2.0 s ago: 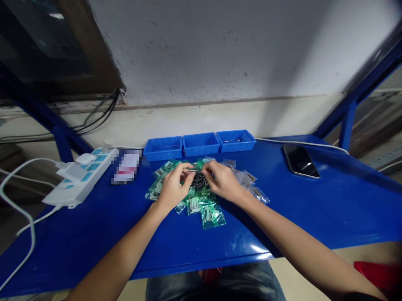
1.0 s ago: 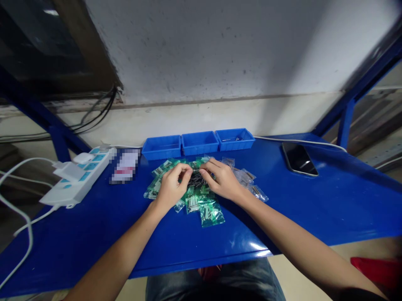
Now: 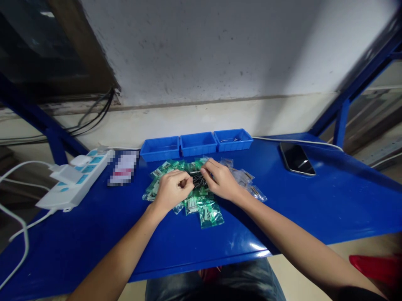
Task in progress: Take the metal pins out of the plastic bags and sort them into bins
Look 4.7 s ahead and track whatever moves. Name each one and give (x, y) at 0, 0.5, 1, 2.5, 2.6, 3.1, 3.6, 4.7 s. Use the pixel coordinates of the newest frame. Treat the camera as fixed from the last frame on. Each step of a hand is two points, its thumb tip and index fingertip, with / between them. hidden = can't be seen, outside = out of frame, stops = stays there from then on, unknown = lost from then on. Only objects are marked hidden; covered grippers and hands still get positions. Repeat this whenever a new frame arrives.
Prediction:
left hand: (190, 180)/(188, 187) (190, 173)/(191, 172) (189, 173)/(190, 172) (189, 172)/(189, 175) (189, 172)/(190, 175) (190, 173)/(191, 172) (188, 172)/(190, 175) (189, 172)/(191, 170)

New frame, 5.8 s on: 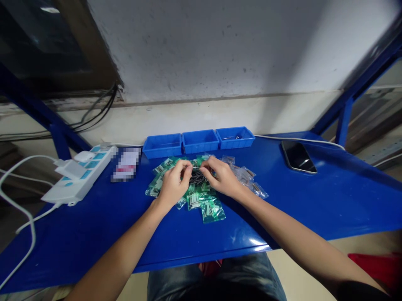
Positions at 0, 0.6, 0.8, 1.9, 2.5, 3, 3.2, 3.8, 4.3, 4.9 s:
thin metal pin: (196, 168) (197, 167) (197, 168) (198, 168) (251, 116) hidden hidden hidden hidden hidden
left hand: (191, 168)/(192, 168) (193, 170)/(194, 168) (192, 169)/(193, 171) (192, 169)/(193, 173) (199, 179)/(200, 175) (195, 179)/(195, 180) (194, 179)/(195, 180) (196, 173)/(197, 171) (192, 168)/(195, 169) (183, 168)/(188, 168)
right hand: (203, 169)/(202, 172) (203, 169)/(202, 172) (202, 170)/(202, 172) (203, 170)/(201, 170) (253, 123)/(252, 124) (204, 169)/(203, 164) (202, 173)/(199, 169) (204, 171)/(202, 173) (204, 170)/(203, 167) (205, 168)/(204, 168)

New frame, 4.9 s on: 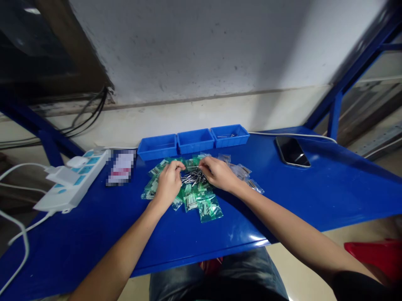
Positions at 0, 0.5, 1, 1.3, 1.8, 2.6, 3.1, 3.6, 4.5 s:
left hand: (178, 169)/(184, 168) (180, 169)/(186, 170) (191, 173)/(193, 172) (187, 170)/(189, 172) (189, 170)/(189, 165) (189, 170)/(190, 170) stops

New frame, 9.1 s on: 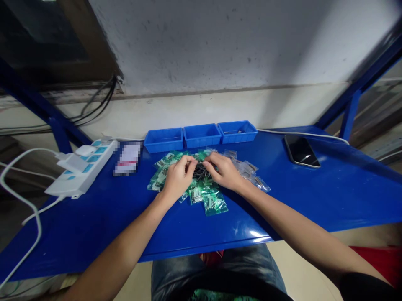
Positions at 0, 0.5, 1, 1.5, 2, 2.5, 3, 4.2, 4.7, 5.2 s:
thin metal pin: (200, 162) (200, 162) (261, 105) hidden hidden hidden hidden hidden hidden hidden
left hand: (195, 162)/(195, 164) (193, 160)/(194, 169) (195, 172)/(193, 174) (196, 167)/(197, 168) (196, 167)/(200, 166) (196, 166)/(198, 162) (196, 166)/(197, 168) (197, 167)/(198, 164) (197, 167)/(198, 171) (191, 166)/(196, 164)
right hand: (205, 164)/(205, 166) (207, 163)/(206, 165) (267, 115)/(267, 110) (207, 164)/(204, 161) (204, 168)/(203, 169) (206, 167)/(204, 169) stops

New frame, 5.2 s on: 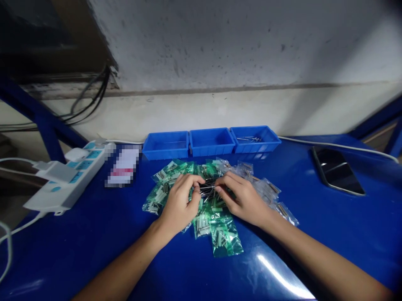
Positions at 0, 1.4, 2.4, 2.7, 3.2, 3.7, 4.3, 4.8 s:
left hand: (198, 186)/(205, 185) (203, 185)/(202, 195) (206, 190)/(209, 193) (207, 190)/(209, 194) (207, 189)/(209, 193) (206, 186)/(209, 188) (201, 184)/(205, 184) (205, 187)/(207, 183)

